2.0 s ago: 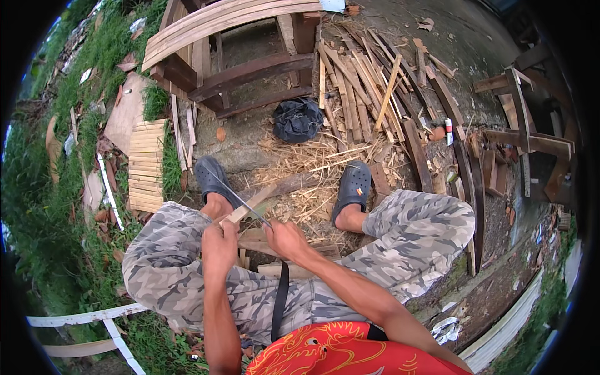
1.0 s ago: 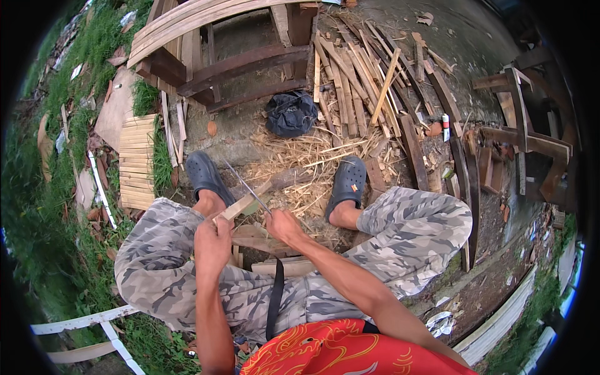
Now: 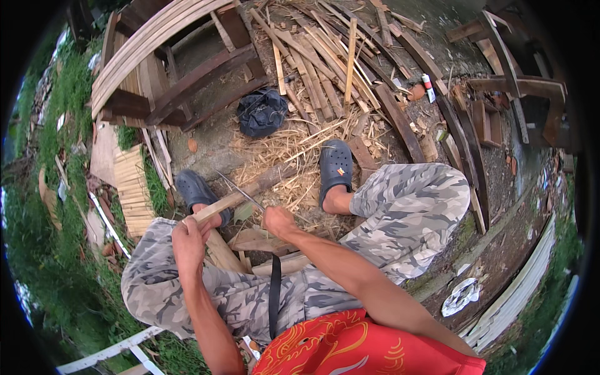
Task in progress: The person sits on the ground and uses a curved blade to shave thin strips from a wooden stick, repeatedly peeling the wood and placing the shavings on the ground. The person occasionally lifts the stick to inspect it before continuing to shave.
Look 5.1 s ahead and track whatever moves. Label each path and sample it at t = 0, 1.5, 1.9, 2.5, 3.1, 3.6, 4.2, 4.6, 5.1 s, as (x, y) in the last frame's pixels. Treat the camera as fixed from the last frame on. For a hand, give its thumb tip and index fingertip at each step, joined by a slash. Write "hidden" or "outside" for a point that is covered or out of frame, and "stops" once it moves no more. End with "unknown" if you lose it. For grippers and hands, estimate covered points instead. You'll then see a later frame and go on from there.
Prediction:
curved machete with wooden handle: (246, 195) (273, 198) (230, 210) (222, 215) (261, 201) (279, 198) (227, 209) (264, 196) (241, 201)
pale wooden slat: (221, 204) (217, 208) (224, 214) (225, 215) (223, 214) (220, 214) (225, 213) (222, 218) (223, 210)
left hand: (188, 216)/(202, 218) (178, 220)/(187, 224) (196, 231)/(204, 231) (199, 237)/(208, 237) (198, 237)/(205, 237) (195, 232)/(204, 232) (203, 233)/(209, 232) (206, 233)/(211, 233) (202, 226)/(212, 227)
right hand: (266, 217)/(270, 218) (288, 213)/(292, 214) (245, 220)/(251, 222) (257, 220)/(263, 223) (278, 212)/(281, 214) (290, 212)/(295, 215) (247, 219)/(251, 219) (269, 214)/(274, 216) (261, 216)/(267, 218)

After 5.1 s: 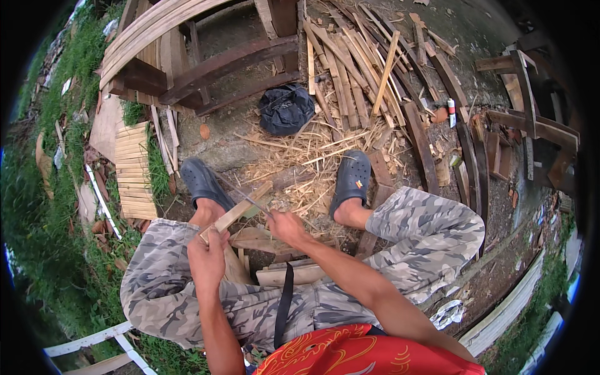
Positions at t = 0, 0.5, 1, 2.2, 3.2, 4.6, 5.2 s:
curved machete with wooden handle: (249, 199) (283, 199) (305, 147) (466, 35) (370, 8) (255, 188) (246, 204)
pale wooden slat: (235, 212) (234, 212) (198, 191) (338, 142) (315, 114) (233, 240) (246, 229)
left hand: (211, 228)/(221, 228) (211, 225)/(221, 226) (161, 249)/(170, 239) (276, 254)/(276, 228) (330, 118)/(311, 96) (240, 228)/(236, 224) (229, 244)/(245, 239)
right hand: (269, 218)/(274, 220) (290, 215)/(294, 218) (299, 170)/(304, 185) (417, 37)/(425, 39) (334, 119)/(353, 98) (271, 218)/(281, 220) (270, 225)/(276, 224)

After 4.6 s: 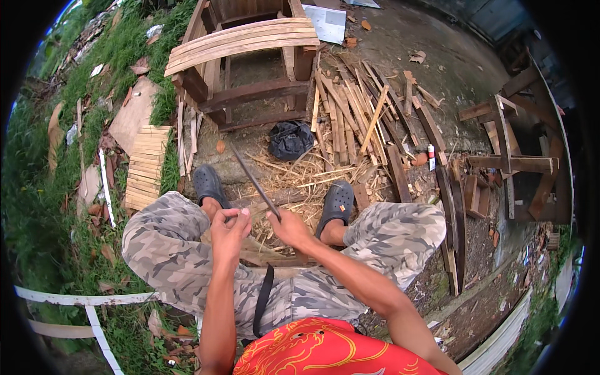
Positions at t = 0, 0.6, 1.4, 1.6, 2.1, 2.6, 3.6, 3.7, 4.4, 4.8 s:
curved machete with wooden handle: (259, 188) (246, 208) (257, 208) (243, 211) (272, 212) (265, 216) (246, 223) (255, 222) (272, 215) (276, 218)
pale wooden slat: (234, 222) (246, 218) (248, 211) (246, 211) (247, 210) (246, 207) (251, 222) (251, 222) (249, 213) (246, 214)
left hand: (243, 210)/(240, 211) (231, 224)/(242, 228) (228, 218)/(240, 223) (227, 217)/(239, 222) (224, 213)/(236, 219) (218, 211)/(232, 217) (235, 241)/(237, 255) (234, 242)/(237, 256) (226, 228)/(236, 234) (222, 226)/(233, 229)
right hand: (268, 214)/(274, 220) (263, 229)/(268, 230) (272, 226)/(276, 226) (266, 228)/(269, 228) (278, 224)/(281, 226) (281, 230)/(283, 232) (268, 231)/(270, 232) (268, 232)/(270, 233) (278, 229)/(281, 234) (281, 230)/(283, 236)

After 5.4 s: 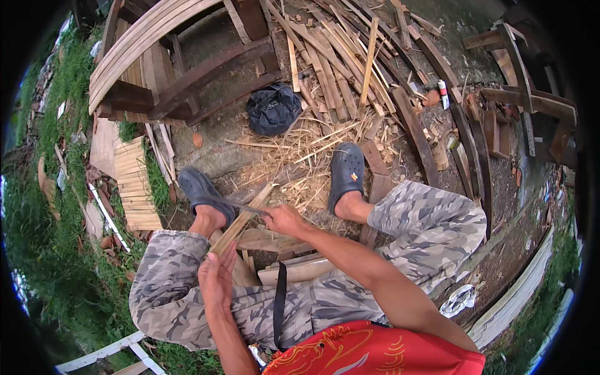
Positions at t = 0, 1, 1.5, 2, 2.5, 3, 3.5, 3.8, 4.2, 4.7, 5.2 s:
curved machete with wooden handle: (244, 207) (287, 191) (276, 175) (248, 201) (268, 192) (283, 198) (288, 127) (268, 126) (259, 131) (246, 131) (317, 71)
pale wooden slat: (239, 223) (233, 222) (229, 226) (230, 231) (231, 229) (230, 230) (242, 250) (243, 242) (255, 227) (255, 197) (278, 235)
left hand: (208, 252)/(227, 243) (196, 250)/(204, 241) (207, 245)/(214, 238) (217, 246)/(231, 240) (220, 246)/(233, 242) (224, 246)/(236, 242) (222, 269)/(215, 256) (220, 287)/(206, 274) (248, 305)/(234, 276) (242, 239)/(233, 223) (269, 205)/(266, 184)
right hand: (269, 214)/(272, 213) (307, 205)/(310, 205) (288, 198)/(298, 199) (264, 217)/(270, 218) (279, 213)/(286, 215) (292, 213)/(300, 214) (296, 166)/(311, 173) (281, 182)/(300, 190) (245, 178)/(255, 178) (248, 168)/(249, 182) (285, 166)/(286, 156)

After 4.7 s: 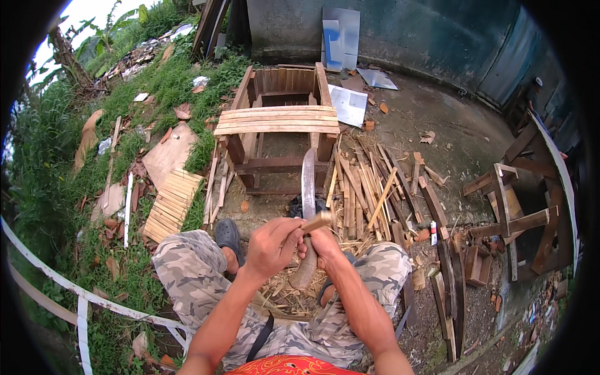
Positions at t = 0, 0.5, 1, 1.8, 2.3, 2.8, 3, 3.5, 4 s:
curved machete with wooden handle: (308, 202) (352, 182) (364, 176) (264, 221) (274, 191) (287, 180) (280, 192) (317, 191) (268, 227)
pale wooden slat: (305, 228) (308, 249) (297, 233) (274, 228) (278, 234) (283, 240) (281, 247) (274, 250) (275, 240)
left hand: (301, 232)/(301, 222) (314, 229)/(312, 224) (288, 274)/(297, 267) (274, 259)/(276, 244) (277, 264)/(280, 247) (278, 272)/(281, 254) (277, 281)/(279, 265) (271, 288)/(275, 272) (276, 276)/(280, 256)
right hand: (300, 220)/(296, 228) (329, 212)/(328, 213) (338, 206)/(339, 221) (294, 223)/(297, 223) (302, 210)/(302, 205) (313, 200)/(313, 202) (314, 201)/(314, 206) (328, 194)/(327, 197) (304, 220)/(306, 220)

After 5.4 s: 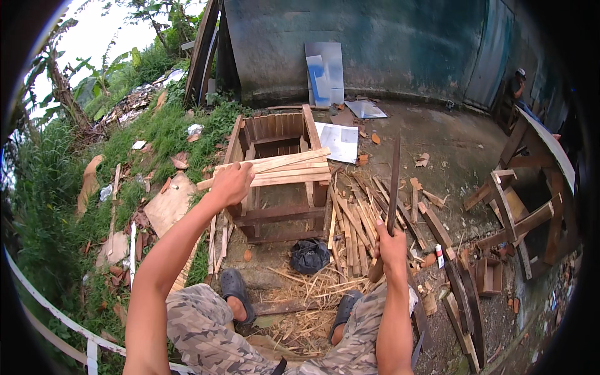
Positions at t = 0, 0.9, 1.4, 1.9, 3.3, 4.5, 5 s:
curved machete with wooden handle: (392, 202) (381, 201) (372, 200) (366, 202) (413, 233) (415, 243) (415, 244)
pale wooden slat: (265, 166) (270, 156) stops
left hand: (251, 174)/(247, 165) (260, 155)/(260, 156) (265, 154)/(260, 154) (267, 155)/(261, 155) (339, 246)/(332, 245) (356, 272)/(350, 272) (365, 266)/(352, 258)
right hand: (379, 220)/(378, 238) (376, 221)/(375, 241) (367, 221)/(366, 240) (362, 221)/(361, 241) (401, 255)/(415, 243) (405, 260)/(421, 248) (406, 263)/(421, 252)

